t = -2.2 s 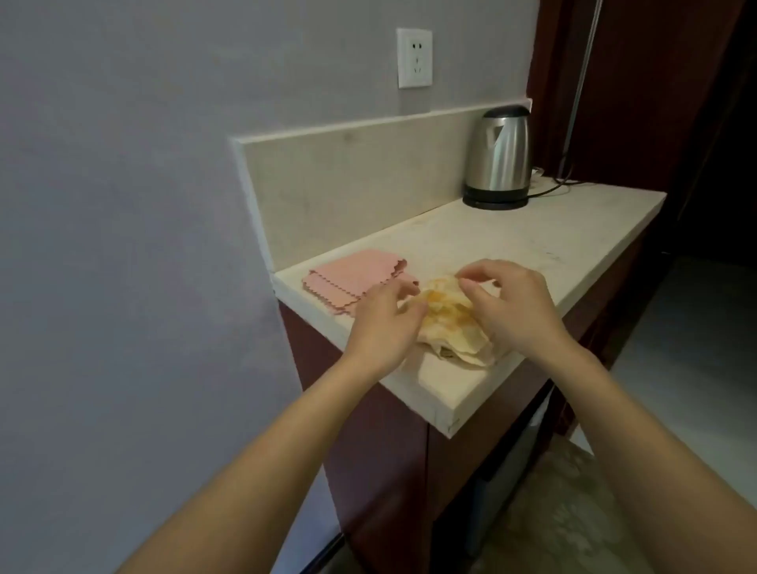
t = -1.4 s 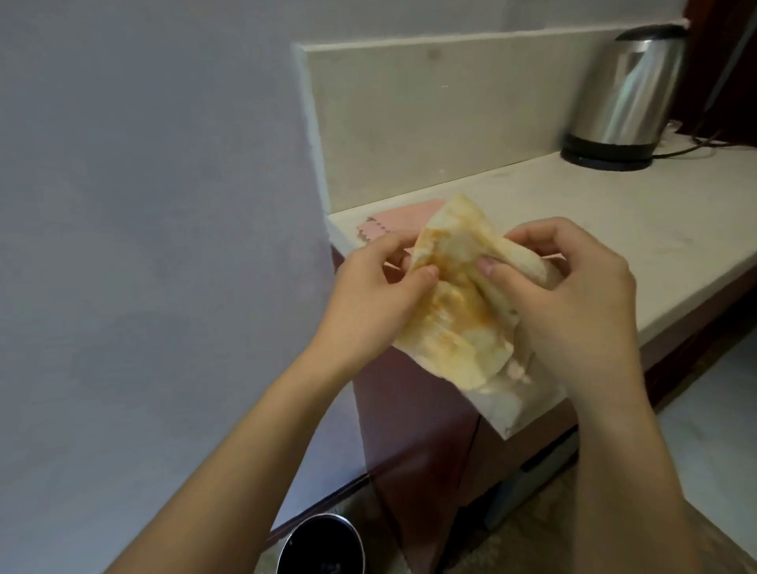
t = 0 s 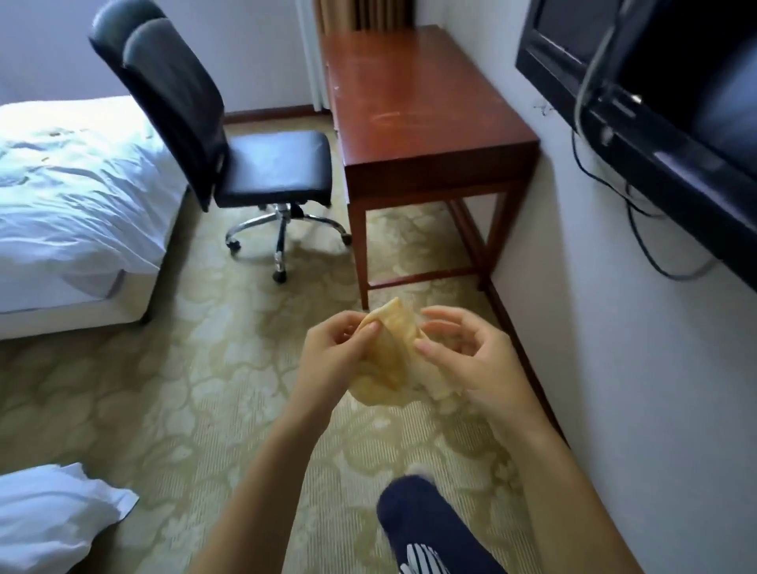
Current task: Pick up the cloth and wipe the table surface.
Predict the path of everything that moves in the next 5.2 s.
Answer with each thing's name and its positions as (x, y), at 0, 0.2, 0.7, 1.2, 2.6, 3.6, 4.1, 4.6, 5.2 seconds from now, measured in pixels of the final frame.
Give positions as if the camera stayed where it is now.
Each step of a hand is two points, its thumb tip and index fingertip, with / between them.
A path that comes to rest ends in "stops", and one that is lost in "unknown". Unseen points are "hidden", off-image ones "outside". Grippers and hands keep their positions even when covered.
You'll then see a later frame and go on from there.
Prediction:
stained yellow cloth: (393, 353) (354, 227) (307, 128) (343, 117) (366, 130) (431, 125) (374, 141) (372, 122) (364, 150)
left hand: (378, 320)/(386, 325) (340, 211)/(346, 214) (298, 112)/(304, 112) (349, 89)/(354, 94) (339, 137)/(340, 136) (342, 146)/(338, 134) (337, 151)/(335, 139) (331, 152)/(336, 137) (338, 146)/(336, 135)
right hand: (412, 339)/(419, 308) (364, 222)/(363, 209) (308, 112)/(309, 119) (360, 101)/(339, 111) (351, 138)/(351, 132) (418, 125)/(422, 121) (370, 151)/(362, 149) (366, 125)/(362, 122) (371, 162)/(362, 158)

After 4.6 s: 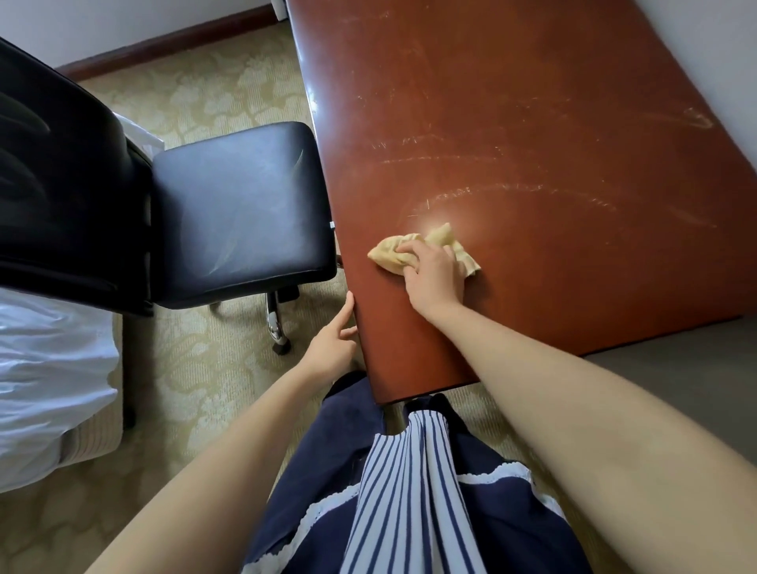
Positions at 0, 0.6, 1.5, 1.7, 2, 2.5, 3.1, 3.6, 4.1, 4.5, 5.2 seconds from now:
stained yellow cloth: (423, 251) (421, 362) (393, 313) (415, 334) (541, 300) (641, 276) (550, 325) outside (663, 234) (687, 288) (682, 235)
left hand: (346, 349)/(348, 290) (360, 341)/(349, 293) (365, 339)/(346, 292) (391, 338)/(363, 289) (459, 341)/(444, 275) (488, 329)/(493, 258) (507, 331)/(557, 252) (554, 313)/(587, 239) (551, 306)/(582, 243) (544, 287)/(577, 246) (546, 284)/(575, 249)
right hand: (413, 263)/(400, 250) (442, 407)/(422, 408) (389, 349)/(376, 337) (424, 371)/(410, 358) (542, 338)/(538, 321) (605, 291)/(607, 282) (536, 353)/(537, 339) outside (635, 253)/(630, 237) (675, 311)/(682, 302) (653, 244)/(653, 232)

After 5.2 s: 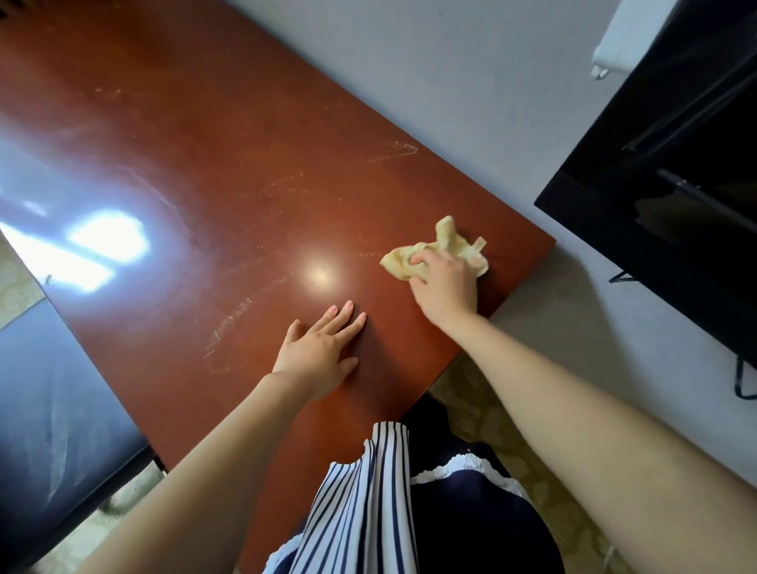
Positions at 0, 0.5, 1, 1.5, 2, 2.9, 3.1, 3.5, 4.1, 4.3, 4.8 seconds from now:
stained yellow cloth: (434, 254) (452, 290) (489, 207) (388, 276) (364, 265) (230, 369) (266, 284) (206, 332) (255, 313) (282, 271) (180, 377)
left hand: (357, 353)/(365, 307) (355, 350)/(364, 306) (355, 348)/(364, 305) (360, 355)/(362, 315) (187, 415)/(144, 437) (148, 424)/(158, 427) (149, 421)/(161, 427) (152, 421)/(162, 430) (148, 422)/(163, 429) (150, 419)/(166, 427) (145, 422)/(159, 431)
right hand: (419, 273)/(415, 260) (458, 316)/(457, 302) (475, 215)/(471, 200) (384, 310)/(376, 299) (355, 285)/(350, 274) (234, 382)/(223, 369) (267, 297)/(261, 287) (203, 360)/(192, 348) (271, 325)/(261, 314) (285, 283)/(276, 276) (178, 405)/(170, 396)

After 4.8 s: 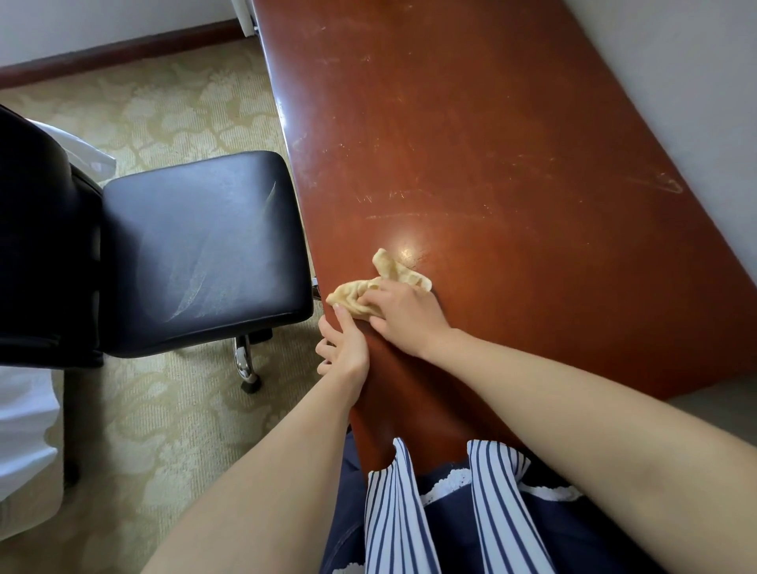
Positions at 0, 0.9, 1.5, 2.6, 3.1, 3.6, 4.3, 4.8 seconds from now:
stained yellow cloth: (378, 285) (512, 240) (412, 300) (574, 222) (633, 247) (700, 202) (575, 252) (689, 196)
left hand: (330, 306)/(320, 318) (337, 304)/(321, 319) (350, 301)/(313, 312) (511, 291)/(527, 235) (518, 273)/(528, 237) (508, 266)/(529, 235) (503, 266)/(529, 238) (499, 263)/(531, 235)
right hand: (369, 308)/(360, 296) (490, 250)/(486, 236) (420, 331)/(411, 315) (554, 231)/(551, 213) (625, 272)/(630, 249) (691, 209)/(689, 193) (569, 279)/(567, 255) (673, 209)/(673, 192)

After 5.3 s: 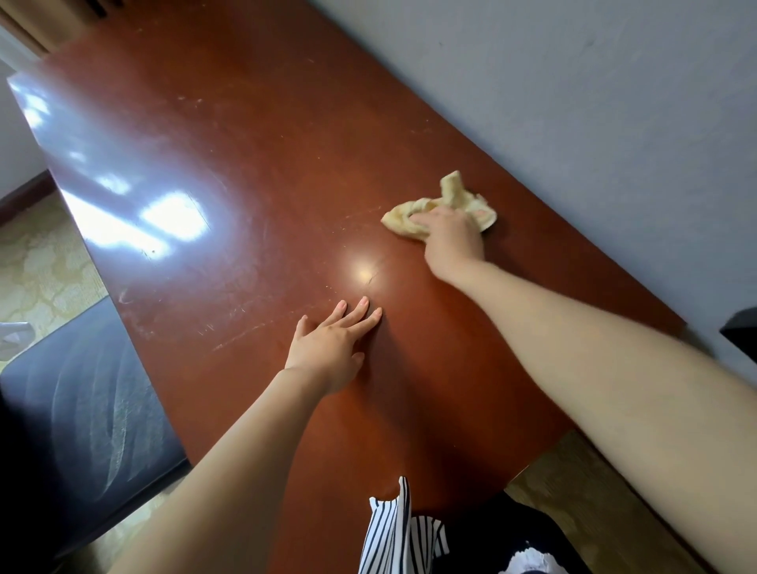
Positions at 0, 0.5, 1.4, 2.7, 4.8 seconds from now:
stained yellow cloth: (439, 211) (429, 297) (479, 170) (263, 413) (343, 267)
left hand: (358, 347)/(380, 301) (361, 346)/(380, 301) (360, 338)/(381, 301) (178, 417)/(176, 422) (188, 412)/(185, 424)
right hand: (430, 232)/(406, 220) (430, 330)/(418, 307) (454, 193)/(443, 168) (275, 439)/(242, 439) (350, 283)/(334, 264)

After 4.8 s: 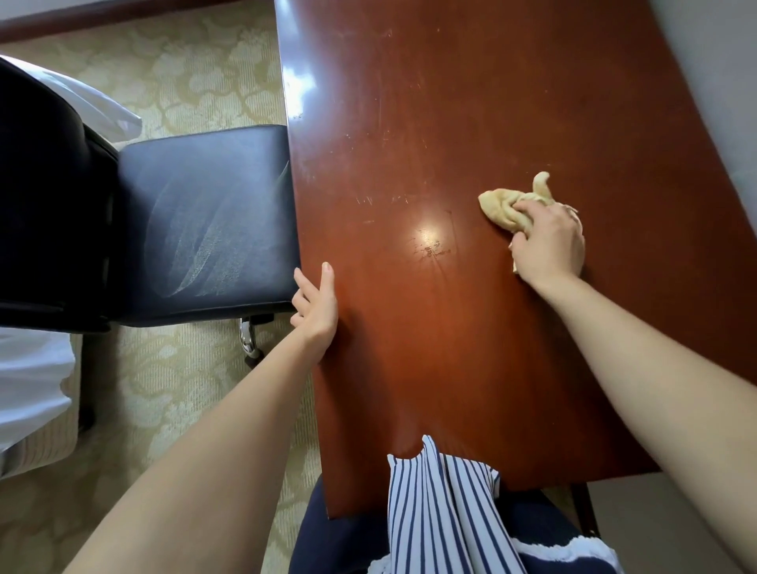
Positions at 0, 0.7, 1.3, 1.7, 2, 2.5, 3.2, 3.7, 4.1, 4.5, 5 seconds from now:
stained yellow cloth: (525, 211) (355, 239) (392, 307) (365, 198) (359, 166) (354, 253) (360, 439) (458, 294) (344, 270) (370, 285) (556, 269)
left hand: (321, 264)/(299, 274) (318, 263)/(297, 271) (313, 262)/(298, 268) (316, 265)/(299, 271) (319, 264)/(301, 272) (315, 259)/(304, 267) (314, 284)/(309, 284) (310, 213)/(313, 218) (323, 213)/(308, 213) (337, 221)/(323, 169) (449, 210)/(470, 161)
right hand: (524, 229)/(516, 203) (340, 271)/(326, 257) (402, 332)/(396, 333) (362, 211)/(356, 208) (354, 181)/(343, 175) (353, 284)/(335, 270) (368, 483)/(349, 463) (439, 297)/(447, 281) (314, 282)/(320, 263) (352, 307)/(358, 281) (535, 268)/(556, 256)

